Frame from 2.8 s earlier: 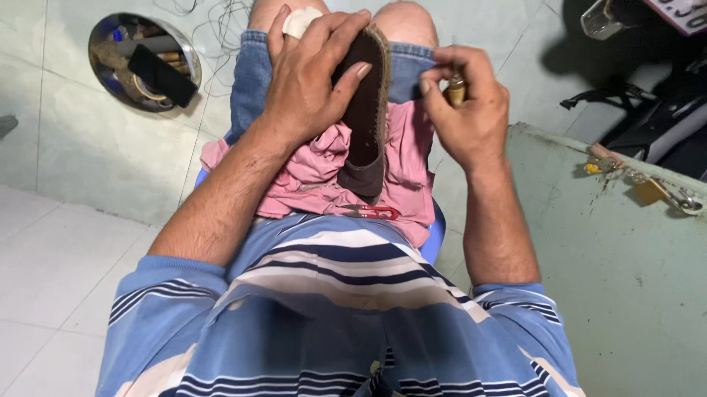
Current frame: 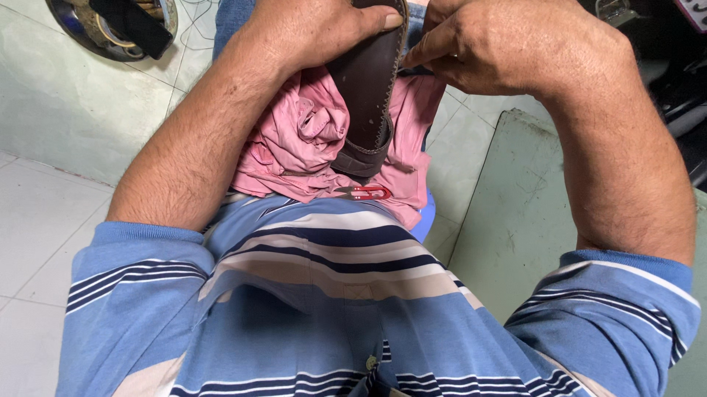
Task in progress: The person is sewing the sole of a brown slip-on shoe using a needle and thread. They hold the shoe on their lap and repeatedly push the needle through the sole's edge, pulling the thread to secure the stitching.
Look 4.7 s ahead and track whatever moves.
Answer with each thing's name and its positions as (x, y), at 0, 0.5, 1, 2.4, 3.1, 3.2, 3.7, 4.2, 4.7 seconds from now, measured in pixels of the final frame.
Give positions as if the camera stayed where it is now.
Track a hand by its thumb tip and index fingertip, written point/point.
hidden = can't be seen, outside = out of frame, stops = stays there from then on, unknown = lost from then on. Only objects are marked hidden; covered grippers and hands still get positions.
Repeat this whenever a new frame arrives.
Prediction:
wooden-handled sewing awl: (425, 63) (422, 67) (419, 70) (420, 93) (421, 90) (521, 112) (428, 91) (474, 83) (448, 96)
right hand: (433, 65)/(403, 64) (429, 67)/(404, 66) (423, 70)/(401, 68) (398, 86)/(398, 82) (404, 86)/(405, 80) (487, 85)/(503, 85) (398, 87)/(419, 47) (448, 68)/(460, 40) (416, 84)/(430, 71)

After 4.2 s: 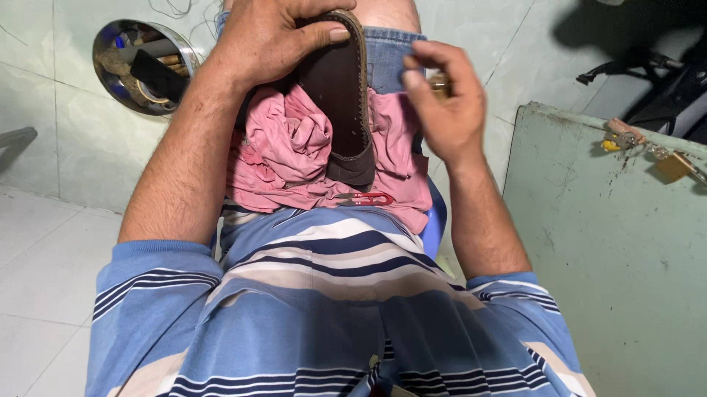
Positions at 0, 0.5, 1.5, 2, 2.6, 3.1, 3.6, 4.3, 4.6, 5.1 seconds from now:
brown slip-on shoe: (341, 97) (340, 99) (348, 106) (352, 111) (355, 104) (355, 101) stops
wooden-handled sewing awl: (437, 84) (414, 99) (397, 89) (440, 108) (398, 126) (394, 126) (389, 120) stops
right hand: (409, 74)/(416, 48) (384, 93)/(393, 80) (372, 84)/(384, 55) (425, 107)/(433, 72) (385, 127)/(383, 101) (382, 125)/(379, 101) (376, 121)/(377, 96) (379, 124)/(377, 97) (376, 125)/(376, 97) (383, 115)/(383, 82)

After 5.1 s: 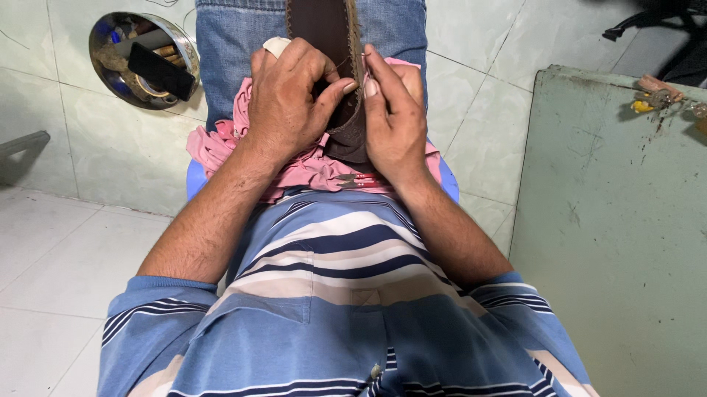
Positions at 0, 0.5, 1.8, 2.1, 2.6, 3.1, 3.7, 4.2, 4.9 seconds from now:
brown slip-on shoe: (340, 71) (337, 73) (331, 70) (330, 69) (322, 69) (330, 68) (333, 72) stops
wooden-handled sewing awl: (381, 88) (384, 98) (378, 90) (371, 85) (368, 79) (371, 73) (426, 34) (397, 53) (397, 57)
left hand: (352, 80)/(329, 84) (351, 82)/(326, 85) (351, 83)/(321, 90) (351, 83)/(322, 89) (354, 90)/(302, 48) (356, 89)/(293, 14) (352, 97)/(311, 33) (351, 71)/(345, 61) (333, 55)/(329, 42)
right hand: (374, 88)/(371, 50) (371, 95)/(370, 69) (371, 86)/(353, 62) (360, 77)/(348, 58) (354, 69)/(353, 67) (353, 62)/(352, 57) (385, 32)/(393, 12) (367, 53)/(371, 30) (363, 51)/(373, 46)

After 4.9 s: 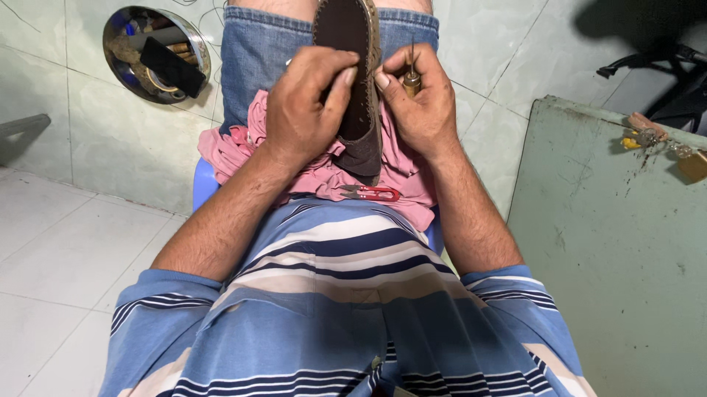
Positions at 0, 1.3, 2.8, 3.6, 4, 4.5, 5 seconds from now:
wooden-handled sewing awl: (412, 81) (408, 80) (409, 83) (414, 67) (396, 114) (393, 113) (391, 111)
left hand: (353, 73)/(351, 60) (349, 69)/(345, 73) (342, 70)/(338, 78) (325, 60)/(329, 56) (380, 132)/(349, 98) (352, 138)/(339, 135) (352, 135)/(338, 134)
right hand: (381, 71)/(392, 68) (385, 73)/(395, 61) (383, 73)/(391, 59) (404, 74)/(405, 35) (388, 109)/(388, 80) (380, 108)/(371, 85) (379, 106)/(367, 84)

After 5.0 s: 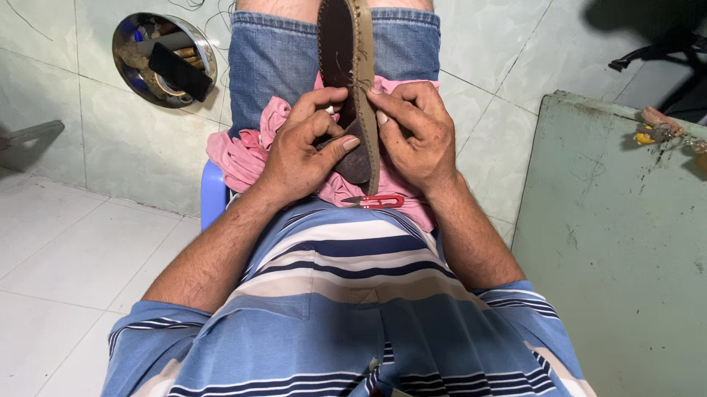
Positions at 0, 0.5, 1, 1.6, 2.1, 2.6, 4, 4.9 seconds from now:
wooden-handled sewing awl: (395, 114) (393, 112) (397, 110) (388, 104) (381, 105) (390, 107) (394, 72) (406, 80)
left hand: (357, 138)/(343, 138) (352, 140)/(340, 138) (350, 140)/(337, 144) (348, 139)/(334, 143) (344, 140)/(331, 144) (346, 138)/(332, 144) (365, 132)/(357, 130) (365, 133)/(353, 133)
right hand: (384, 109)/(371, 88) (382, 109)/(370, 87) (390, 108)/(372, 90) (385, 106)/(363, 84) (374, 101)/(362, 81) (355, 108)/(377, 62) (387, 74)/(384, 54) (392, 75)/(395, 52)

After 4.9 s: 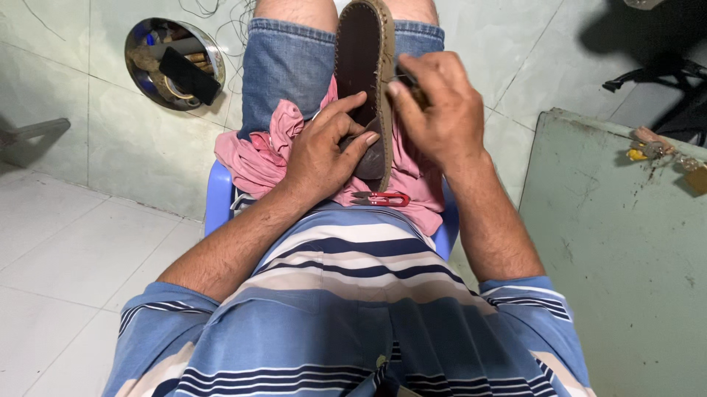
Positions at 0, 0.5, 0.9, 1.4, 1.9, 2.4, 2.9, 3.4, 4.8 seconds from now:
wooden-handled sewing awl: (413, 88) (505, 42) (417, 90) (411, 87) (406, 86) (396, 91) (398, 101) (400, 106) (434, 120)
right hand: (400, 83)/(404, 61) (477, 33)/(477, 27) (409, 95)/(392, 84) (406, 84)/(388, 86) (406, 82)/(383, 86) (395, 87)/(379, 85) (385, 95)/(379, 91) (381, 100)/(377, 88) (397, 139)/(432, 124)

